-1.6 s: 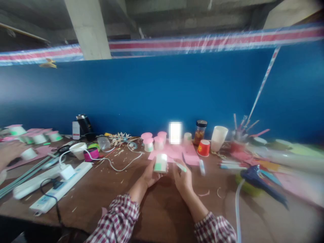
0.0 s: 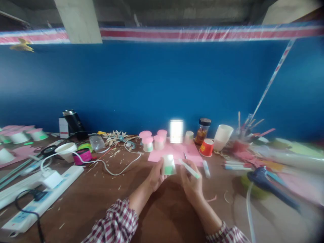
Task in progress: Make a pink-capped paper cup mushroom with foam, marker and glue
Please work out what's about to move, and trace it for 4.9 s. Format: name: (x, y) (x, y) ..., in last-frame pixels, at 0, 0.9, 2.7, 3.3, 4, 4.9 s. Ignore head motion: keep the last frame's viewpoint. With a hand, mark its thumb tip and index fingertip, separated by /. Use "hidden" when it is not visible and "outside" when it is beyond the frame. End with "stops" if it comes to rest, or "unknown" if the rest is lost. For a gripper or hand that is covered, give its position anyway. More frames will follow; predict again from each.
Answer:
white marker with green end: (190, 169) (198, 168) (194, 167) stops

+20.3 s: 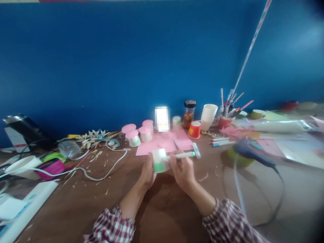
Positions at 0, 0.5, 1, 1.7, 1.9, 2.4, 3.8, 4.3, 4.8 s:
white paper cup with green coloring: (160, 161) (159, 161) (160, 160) (160, 161) (160, 161) (155, 157) (155, 148) (156, 149) (163, 153)
white marker with green end: (181, 156) (181, 154) (181, 154) (182, 154) (182, 153) (189, 153) (178, 159) (182, 154) (187, 155)
left hand: (152, 151)/(162, 151) (151, 151)/(162, 151) (150, 151)/(162, 152) (151, 151)/(163, 152) (150, 151)/(163, 152) (148, 151)/(157, 151) (149, 151)/(156, 146) (152, 152)/(156, 150) (158, 155)/(161, 150)
right hand: (172, 155)/(170, 157) (173, 155)/(172, 157) (174, 153)/(172, 156) (174, 153)/(173, 156) (174, 153)/(173, 156) (178, 152)/(175, 152) (171, 155)/(168, 151) (174, 153)/(171, 148) (175, 153)/(173, 151)

